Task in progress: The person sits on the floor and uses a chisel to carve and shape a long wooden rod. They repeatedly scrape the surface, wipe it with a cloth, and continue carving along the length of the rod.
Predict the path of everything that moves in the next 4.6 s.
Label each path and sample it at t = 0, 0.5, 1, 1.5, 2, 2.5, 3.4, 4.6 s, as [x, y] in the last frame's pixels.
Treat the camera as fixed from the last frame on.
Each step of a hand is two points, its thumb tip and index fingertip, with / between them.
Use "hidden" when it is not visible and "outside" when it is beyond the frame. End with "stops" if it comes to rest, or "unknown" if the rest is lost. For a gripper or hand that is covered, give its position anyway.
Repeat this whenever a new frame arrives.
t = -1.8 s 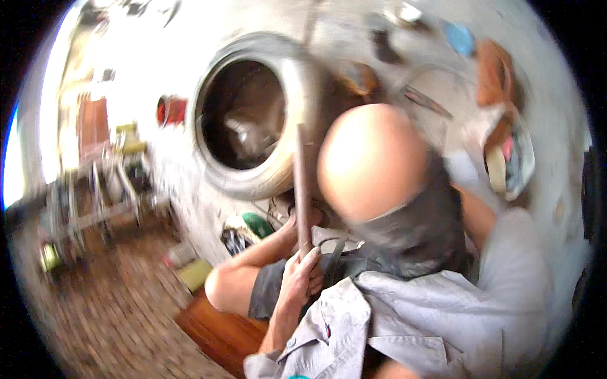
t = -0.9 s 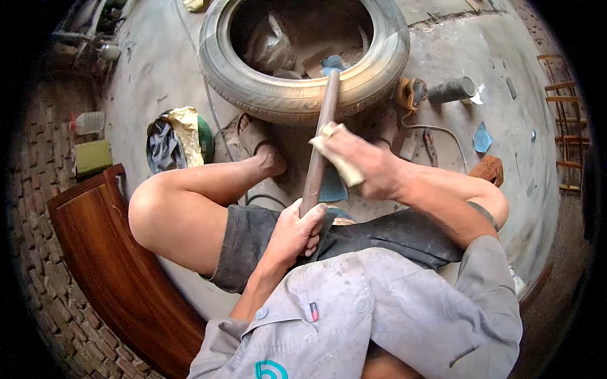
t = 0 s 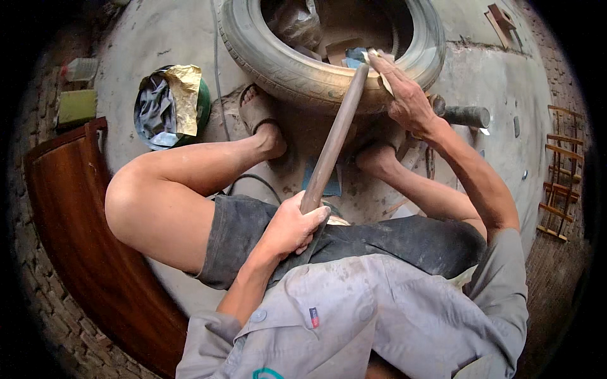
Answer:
folded pale yellow sanding cloth: [382, 72] [323, 193] [359, 88] [336, 112] [355, 74] [349, 79] [325, 152] [356, 89]
left hand: [328, 209]/[321, 208] [325, 206]/[317, 204] [325, 208]/[317, 204] [325, 209]/[317, 205] [330, 208]/[318, 219] [328, 207]/[320, 212] [324, 198]/[312, 200] [321, 199]/[307, 198]
right hand: [378, 96]/[363, 68] [345, 182]/[321, 164] [359, 116]/[347, 92] [344, 122]/[343, 94] [353, 111]/[351, 84] [342, 119]/[339, 92] [345, 159]/[326, 143] [360, 117]/[346, 97]

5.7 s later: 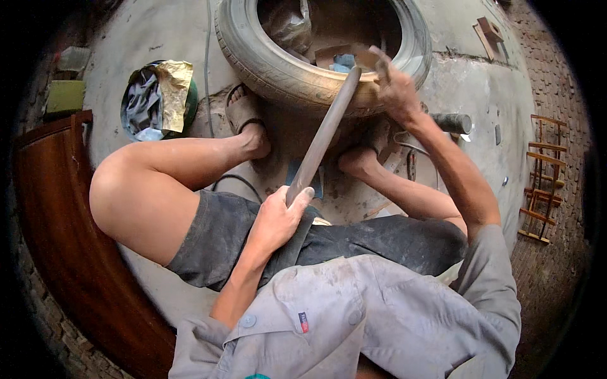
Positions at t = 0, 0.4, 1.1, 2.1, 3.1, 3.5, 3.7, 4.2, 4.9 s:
folded pale yellow sanding cloth: [375, 64] [317, 169] [310, 172] [338, 100] [355, 75] [349, 78] [324, 122] [346, 79] [330, 117]
left hand: [310, 193]/[300, 203] [310, 192]/[305, 209] [289, 176]/[304, 211] [283, 176]/[298, 215] [304, 193]/[300, 213] [302, 191]/[297, 215] [297, 191]/[292, 216] [305, 195]/[294, 201] [309, 192]/[300, 202]
right hand: [372, 80]/[366, 57] [339, 166]/[315, 149] [327, 177]/[310, 157] [337, 132]/[327, 109] [345, 113]/[337, 89] [341, 108]/[341, 87] [324, 131]/[325, 106] [345, 108]/[338, 89] [335, 141]/[326, 123]

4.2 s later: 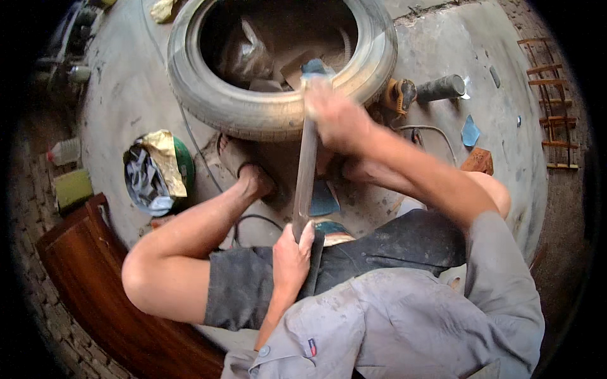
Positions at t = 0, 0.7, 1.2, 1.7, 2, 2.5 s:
folded pale yellow sanding cloth: [312, 95] [309, 141] [311, 198] [326, 101] [311, 151] [318, 93]
right hand: [323, 125]/[308, 108] [324, 163]/[308, 149] [323, 198]/[306, 185] [337, 128]/[320, 115] [328, 165]/[314, 152] [327, 110]/[317, 89]

